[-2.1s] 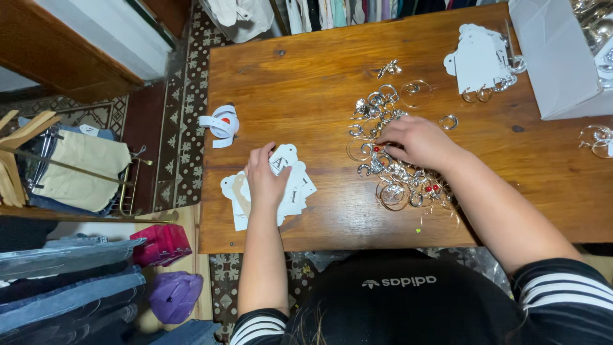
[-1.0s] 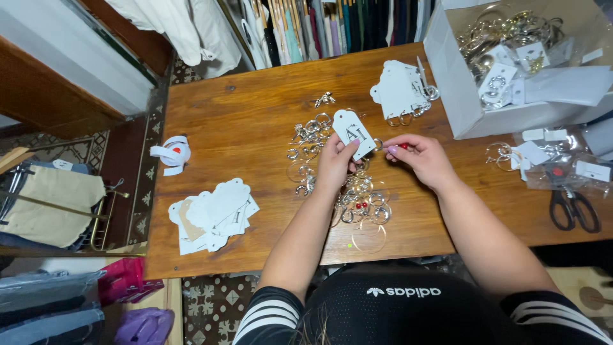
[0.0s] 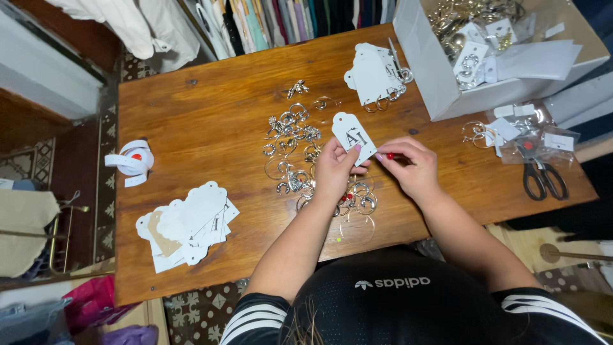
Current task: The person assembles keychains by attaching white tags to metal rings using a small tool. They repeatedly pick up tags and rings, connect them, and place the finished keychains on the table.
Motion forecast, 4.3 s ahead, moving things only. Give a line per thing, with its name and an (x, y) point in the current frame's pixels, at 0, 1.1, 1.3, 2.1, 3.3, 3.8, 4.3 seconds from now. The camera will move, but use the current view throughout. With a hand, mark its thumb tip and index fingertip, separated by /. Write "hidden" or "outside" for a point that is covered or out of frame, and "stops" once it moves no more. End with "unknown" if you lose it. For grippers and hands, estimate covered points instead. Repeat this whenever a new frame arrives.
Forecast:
white AI logo tag with brown back: (353, 137) (380, 134) (381, 141) (405, 173) (407, 216) (413, 202) (407, 210)
red cherry earring: (391, 156) (409, 155) (408, 154) hidden hidden (425, 217) (427, 217)
left hand: (359, 148)/(356, 146) (402, 146)/(398, 143) (402, 150)/(394, 146) (417, 167)/(420, 165) (422, 193)/(423, 197) (428, 178)/(422, 189) (427, 187)/(422, 190)
right hand: (375, 156)/(377, 149) (405, 152)/(405, 147) (409, 156)/(409, 147) (422, 170)/(422, 166) (431, 205)/(428, 205) (429, 207)/(417, 205) (426, 206)/(426, 212)

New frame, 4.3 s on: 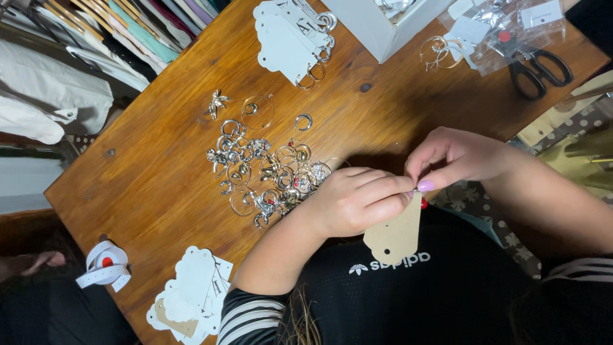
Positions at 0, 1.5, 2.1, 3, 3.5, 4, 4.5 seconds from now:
white AI logo tag with brown back: (395, 232) (367, 168) (361, 154) (331, 146) (323, 182) (318, 233) (300, 231)
red cherry earring: (423, 203) hidden (378, 177) (364, 171) (349, 198) hidden hidden
left hand: (407, 195)/(403, 197) (390, 162)/(384, 171) (374, 162)/(361, 171) (353, 162)/(331, 184) (344, 192)/(325, 212) (332, 238)/(321, 257) (312, 239)/(305, 252)
right hand: (417, 192)/(419, 195) (391, 166)/(395, 153) (378, 169)/(378, 163) (381, 169)/(376, 146) (353, 185)/(347, 161) (335, 213)/(331, 209) (317, 203)/(317, 200)

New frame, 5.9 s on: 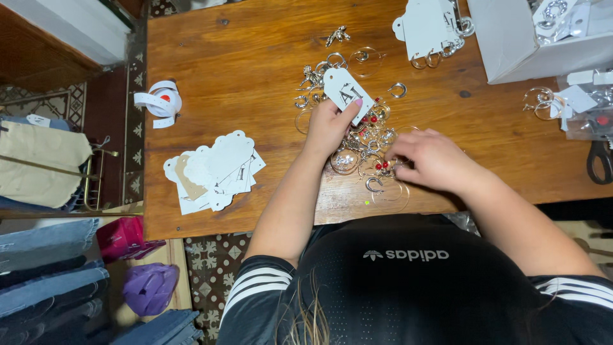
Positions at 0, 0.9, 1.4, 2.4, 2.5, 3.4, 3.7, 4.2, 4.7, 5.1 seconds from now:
white AI logo tag with brown back: (348, 95) (343, 95) (362, 108) (364, 109) (364, 109) (380, 96) (374, 100) (367, 104) (362, 113) (368, 107)
red cherry earring: (382, 166) (386, 152) (406, 118) (400, 129) (397, 133) (398, 131) (401, 130) hidden hidden hidden
left hand: (360, 101)/(355, 120) (354, 103)/(354, 121) (370, 118)/(375, 134) (374, 124)/(376, 134) (374, 124)/(378, 136) (380, 132)/(388, 127) (376, 134)/(386, 126) (382, 131)/(385, 126) (380, 132)/(383, 130) (379, 130)/(381, 130)
right hand: (395, 170)/(394, 161) (383, 162)/(382, 156) (399, 128)/(396, 123) (389, 135)/(390, 126) (386, 135)/(391, 127) (387, 129)/(386, 121) (389, 126)/(389, 122) (395, 126)/(395, 119) (389, 129)/(388, 122) (388, 129)/(385, 122)

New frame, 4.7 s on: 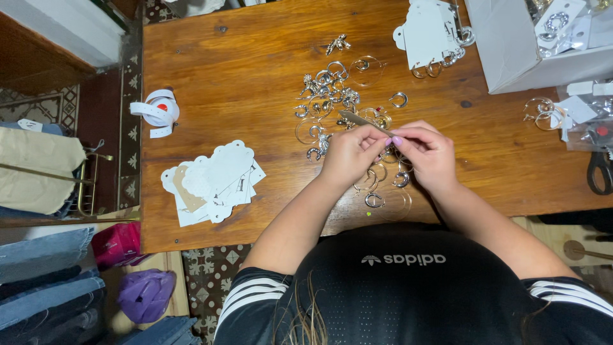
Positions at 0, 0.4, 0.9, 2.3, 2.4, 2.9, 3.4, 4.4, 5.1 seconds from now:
white AI logo tag with brown back: (366, 123) (372, 116) (388, 109) (387, 107) (388, 108) (389, 105) (387, 103) (383, 102) (379, 111)
right hand: (393, 138)/(393, 131) (393, 139)/(390, 132) (390, 142)/(389, 135) (399, 131)/(400, 122) (400, 131)/(403, 122) (399, 130)/(402, 129) (391, 137)/(392, 135) (401, 131)/(398, 127) (397, 138)/(402, 135)

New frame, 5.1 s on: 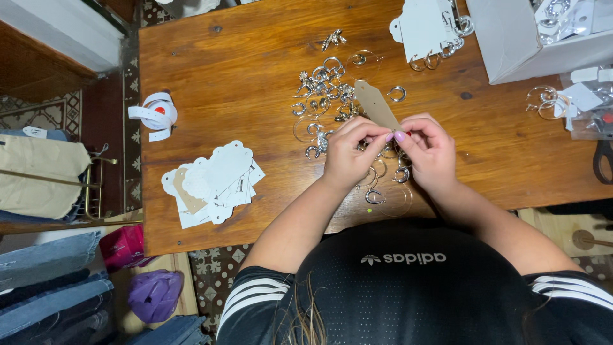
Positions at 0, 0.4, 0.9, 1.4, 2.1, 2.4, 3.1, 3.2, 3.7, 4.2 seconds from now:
white AI logo tag with brown back: (376, 106) (371, 116) (366, 127) (371, 128) (370, 115) (358, 113) (373, 94) (377, 94) (422, 53) (435, 31)
red cherry earring: hidden (379, 154) (380, 160) (379, 136) (379, 108) (377, 117) (372, 138) (374, 139) (404, 95) (427, 75)
red cherry earring: hidden hidden (391, 154) (389, 159) (397, 116) (393, 123) (384, 140) (393, 137) (419, 100) (441, 69)
left hand: (389, 134)/(390, 132) (394, 139)/(335, 80) (399, 143)/(401, 132) (404, 142)/(404, 134) (378, 121)/(375, 107) (364, 106)/(375, 112) (350, 100)/(381, 111) (350, 99)/(385, 116) (350, 102)/(379, 106) (353, 103)/(369, 105)
right hand: (396, 133)/(400, 129) (399, 133)/(394, 128) (395, 139)/(381, 133) (397, 144)/(386, 139) (394, 126)/(396, 123) (380, 147)/(380, 140) (389, 107)/(385, 104) (393, 106)/(390, 102) (435, 64)/(435, 61) (449, 35)/(451, 29)

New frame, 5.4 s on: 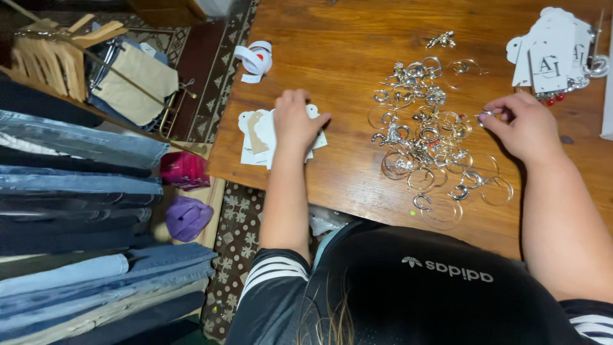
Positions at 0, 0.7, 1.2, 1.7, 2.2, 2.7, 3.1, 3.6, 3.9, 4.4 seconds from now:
white AI logo tag with brown back: hidden hidden (315, 132) (314, 133) (351, 115) (454, 111) (426, 83) (411, 83) (425, 93) (433, 101)
small silver charm earring: hidden hidden hidden hidden hidden hidden (436, 153) (443, 147) (454, 136) (437, 134)
left hand: (328, 115)/(309, 98) (262, 120)/(248, 106) (320, 147)/(322, 120) (308, 149)/(313, 133) (346, 128)/(349, 120) (419, 137)/(433, 116) (425, 102)/(422, 95) (408, 99)/(414, 103) (423, 113)/(426, 113) (434, 126)/(434, 120)
right hand: (482, 117)/(487, 109) (479, 117)/(483, 109) (482, 115)/(484, 108) (481, 117)/(483, 111) (484, 110)/(489, 102) (462, 127)/(457, 128) (443, 156)/(444, 149) (441, 151)/(444, 151) (459, 138)/(451, 135) (445, 139)/(444, 136)

